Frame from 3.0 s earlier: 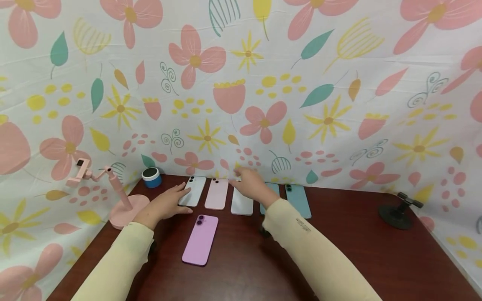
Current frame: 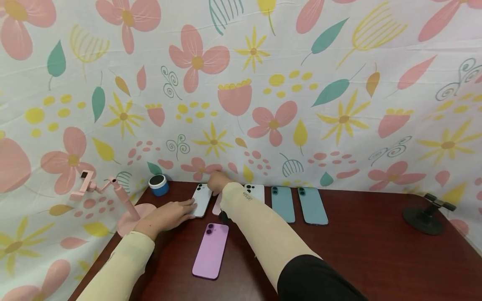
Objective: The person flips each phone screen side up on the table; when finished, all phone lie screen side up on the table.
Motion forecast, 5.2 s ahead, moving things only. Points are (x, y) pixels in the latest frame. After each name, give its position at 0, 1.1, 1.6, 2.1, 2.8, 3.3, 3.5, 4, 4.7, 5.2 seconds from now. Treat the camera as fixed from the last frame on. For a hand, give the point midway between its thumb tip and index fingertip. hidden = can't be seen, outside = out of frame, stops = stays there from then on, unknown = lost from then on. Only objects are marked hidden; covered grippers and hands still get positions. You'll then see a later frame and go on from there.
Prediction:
left hand: (203, 212) (208, 206) (208, 205) (207, 200) (202, 200) (198, 201) (197, 202) (195, 203) (194, 205) (196, 207)
right hand: (217, 182) (219, 182) (219, 179) (215, 177) (212, 177) (213, 181) (212, 183) (211, 187) (211, 190) (212, 194)

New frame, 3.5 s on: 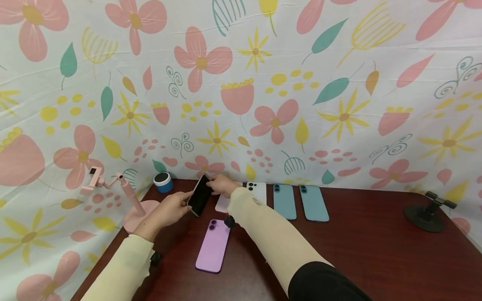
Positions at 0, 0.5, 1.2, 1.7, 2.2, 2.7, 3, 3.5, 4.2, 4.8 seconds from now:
left hand: (201, 199) (199, 200) (198, 202) (199, 204) (200, 206) (200, 205) (206, 197) (224, 198) (232, 206) (229, 209)
right hand: (215, 181) (214, 185) (214, 188) (215, 191) (216, 191) (214, 184) (222, 171) (241, 170) (249, 183) (244, 189)

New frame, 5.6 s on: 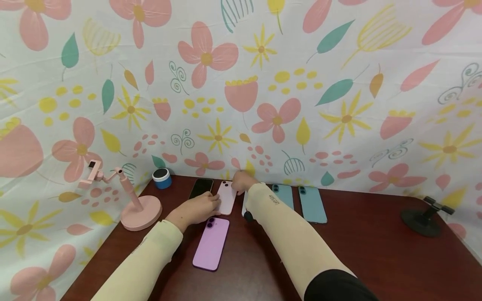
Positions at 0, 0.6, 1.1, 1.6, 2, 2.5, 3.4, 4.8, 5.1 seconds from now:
left hand: (227, 209) (225, 209) (227, 210) (230, 211) (234, 205) (233, 201) (232, 195) (225, 198) (225, 198)
right hand: (243, 185) (242, 182) (242, 183) (242, 180) (243, 178) (242, 176) (238, 175) (238, 181) (238, 181)

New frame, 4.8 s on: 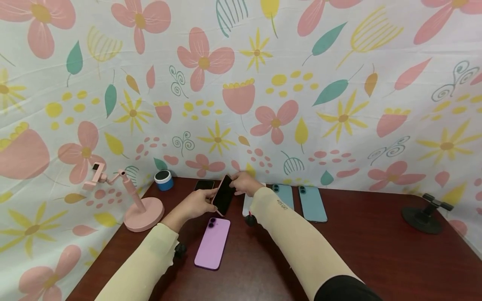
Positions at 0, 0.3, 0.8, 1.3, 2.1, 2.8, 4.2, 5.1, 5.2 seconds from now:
left hand: (226, 198) (226, 198) (225, 202) (226, 205) (227, 203) (251, 198) (255, 215) stops
right hand: (238, 181) (238, 182) (236, 183) (238, 183) (239, 181) (257, 182) (268, 189) stops

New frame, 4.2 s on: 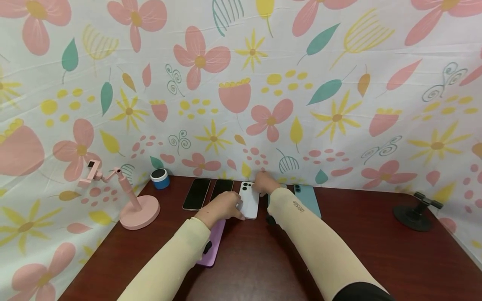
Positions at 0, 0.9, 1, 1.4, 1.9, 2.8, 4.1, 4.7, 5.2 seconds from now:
left hand: (251, 213) (251, 215) (251, 214) (251, 213) (252, 212) (257, 202) (257, 196) (254, 198) (250, 202)
right hand: (263, 188) (263, 188) (263, 187) (263, 181) (266, 181) (264, 175) (261, 173) (263, 175) (261, 181)

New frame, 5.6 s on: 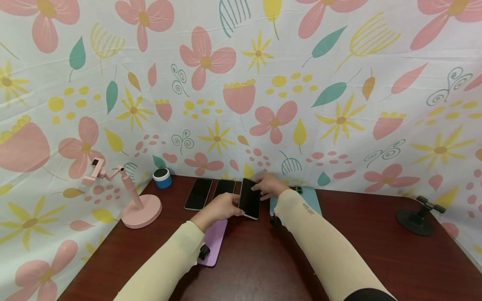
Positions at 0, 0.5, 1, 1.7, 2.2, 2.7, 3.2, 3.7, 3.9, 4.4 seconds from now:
left hand: (251, 205) (251, 208) (250, 208) (255, 203) (277, 204) (284, 207) (284, 212) (282, 220) stops
right hand: (261, 185) (262, 186) (262, 186) (265, 179) (281, 176) (289, 181) (293, 184) stops

